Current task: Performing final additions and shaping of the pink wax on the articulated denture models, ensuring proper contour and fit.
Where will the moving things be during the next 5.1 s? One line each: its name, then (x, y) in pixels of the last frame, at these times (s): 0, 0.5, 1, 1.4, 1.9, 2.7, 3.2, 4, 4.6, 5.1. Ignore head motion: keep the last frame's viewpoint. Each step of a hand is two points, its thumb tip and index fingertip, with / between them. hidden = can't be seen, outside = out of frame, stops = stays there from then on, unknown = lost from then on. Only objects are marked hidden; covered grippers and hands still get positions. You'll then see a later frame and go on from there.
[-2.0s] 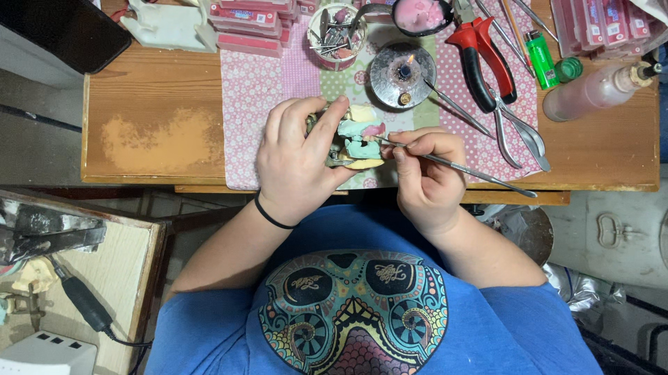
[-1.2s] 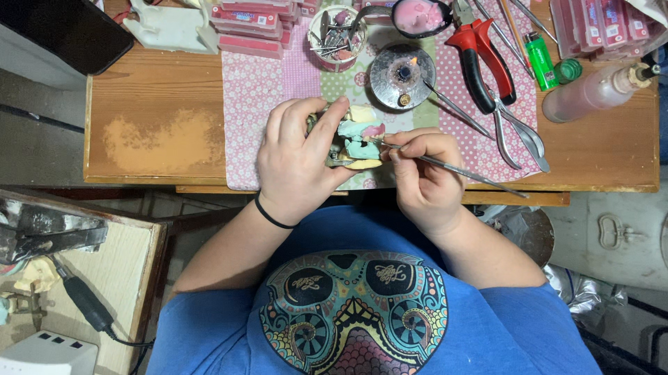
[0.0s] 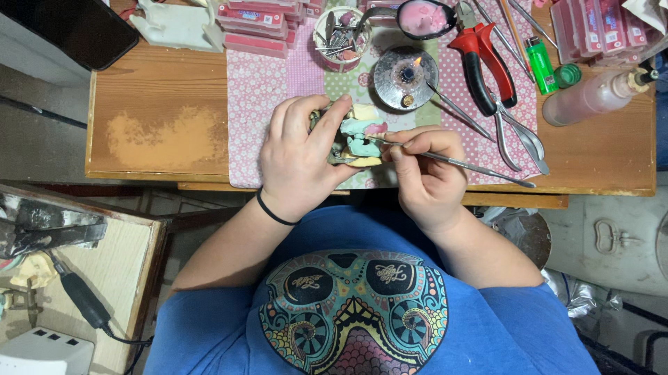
long metal wax carver: (452, 161) (447, 165) (453, 152) (454, 150) (536, 82) outside outside (470, 91) (460, 105) (460, 105)
left hand: (367, 158)/(347, 105) (367, 156)/(348, 104) (371, 158)/(347, 104) (361, 165)/(347, 106) (367, 162)/(346, 106) (361, 168)/(346, 107) (363, 168)/(346, 106) (367, 177)/(326, 102) (369, 185)/(323, 110) (317, 169)/(316, 95)
right hand: (399, 154)/(412, 155) (394, 155)/(406, 156) (396, 149)/(413, 149) (398, 149)/(415, 148) (478, 76)/(510, 80) (495, 6)/(470, 11) outside/(476, 4) (482, 111)/(488, 97) (382, 195)/(371, 127) (363, 189)/(370, 121)

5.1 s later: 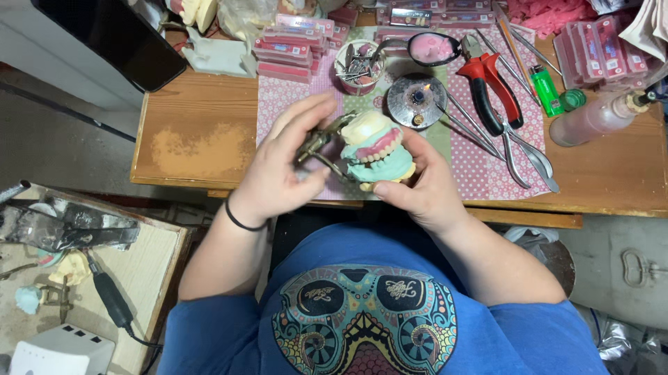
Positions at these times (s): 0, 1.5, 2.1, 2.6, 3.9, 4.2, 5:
metal articulator with denture models: (363, 150) (357, 150) (350, 186) (342, 111) (336, 97) stops
metal wax spatula: (467, 131) (467, 131) (467, 131) (460, 131) (460, 111) (480, 103) (456, 117)
round metal alcohol burner: (416, 101) (416, 101) (416, 101) (416, 101) (417, 82) stops
left hand: (333, 172)/(335, 106) (325, 167)/(326, 121) (336, 194)/(340, 201) (344, 124)/(351, 141) (341, 114)/(343, 103) stops
right hand: (374, 193)/(383, 133) (411, 209)/(431, 120) (412, 218)/(384, 138) (471, 150)/(481, 143) (436, 113)/(459, 100) (465, 158)/(478, 95) (462, 136)/(461, 127)

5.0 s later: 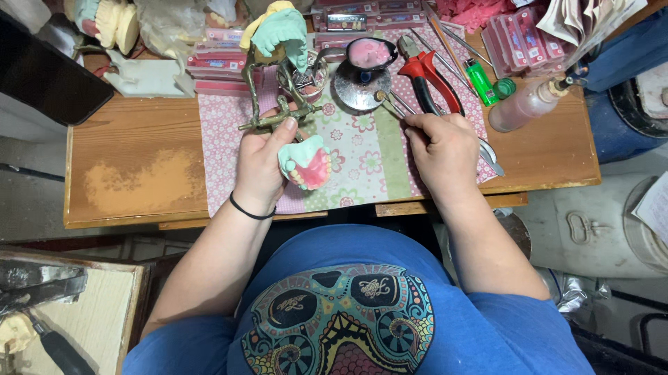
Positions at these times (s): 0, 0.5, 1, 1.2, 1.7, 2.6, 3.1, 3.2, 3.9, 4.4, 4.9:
metal wax spatula: (404, 119) (420, 122) stops
left hand: (293, 128)/(296, 116) (293, 124)/(300, 114) (292, 128)/(303, 119) (294, 126)/(302, 117) (295, 125)/(303, 113) (298, 124)/(310, 136) (299, 125)/(311, 125) (298, 125)/(309, 120) (297, 124)/(310, 140) (298, 124)/(309, 130) (298, 125)/(309, 135)
right hand: (413, 135)/(410, 127) (434, 111)/(430, 102) (454, 40)/(456, 25) (461, 15)/(456, 11) (441, 11)/(466, 2) (463, 9)/(464, 1) (467, 14)/outside (467, 13)/outside (387, 51)/(386, 42) (419, 45)/(412, 33) (449, 56)/(429, 43)

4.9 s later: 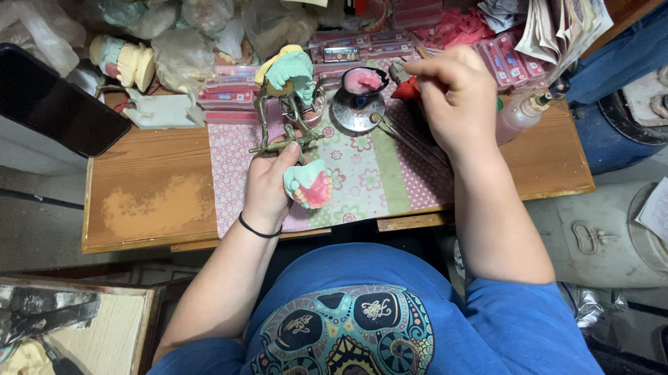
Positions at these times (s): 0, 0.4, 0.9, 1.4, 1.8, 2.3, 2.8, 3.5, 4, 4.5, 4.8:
metal wax spatula: (408, 144) (408, 144) (399, 141) (401, 152) (410, 115) (409, 113) (409, 112) (412, 112) (411, 111) (412, 112) (415, 117)
left hand: (296, 149)/(306, 158) (294, 150)/(297, 140) (287, 145)/(291, 135) (290, 147)/(292, 136) (288, 144)/(292, 132) (285, 144)/(287, 130) (291, 147)/(292, 131) stops
right hand: (428, 82)/(409, 72) (398, 122)/(404, 142) (407, 155)/(412, 152) (385, 158)/(394, 138) (410, 115)/(397, 106) (415, 114)/(404, 107) (424, 111)/(404, 105) (426, 111)/(409, 107) (426, 111)/(408, 108) (426, 110)/(409, 108) (432, 112)/(414, 113)

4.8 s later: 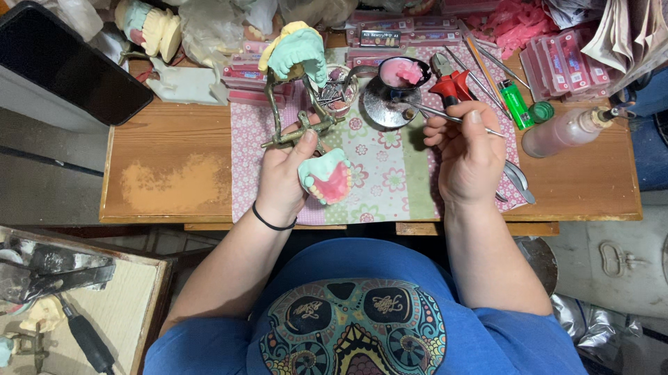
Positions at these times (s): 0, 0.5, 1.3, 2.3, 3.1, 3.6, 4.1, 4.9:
metal wax spatula: (456, 120) (453, 107) (449, 109) (411, 172) (406, 175) (466, 104) (454, 109) (398, 183)
right hand: (477, 117)/(455, 115) (474, 110)/(454, 103) (468, 113)/(448, 105) (438, 175)/(419, 175) (426, 184)/(415, 180) (491, 106)/(469, 101) (471, 110)/(452, 105) (419, 195)/(398, 188)

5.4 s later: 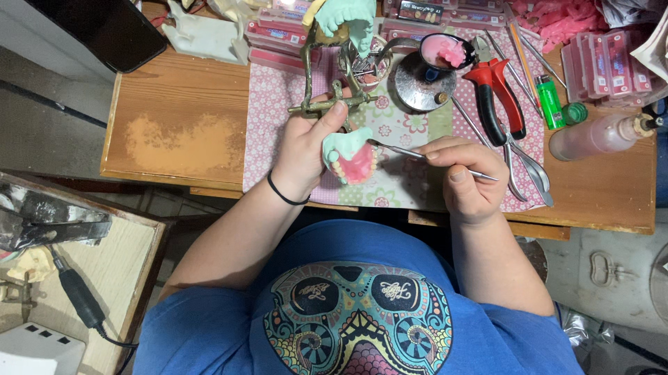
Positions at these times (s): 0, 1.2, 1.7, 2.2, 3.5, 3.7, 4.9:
metal wax spatula: (433, 159) (439, 167) (440, 170) (435, 174) (429, 165) (425, 169) (435, 173)
right hand: (454, 176)/(430, 166) (461, 184)/(442, 175) (462, 188)/(438, 178) (455, 193)/(432, 183) (449, 184)/(426, 172) (445, 189)/(421, 176) (462, 194)/(433, 183)

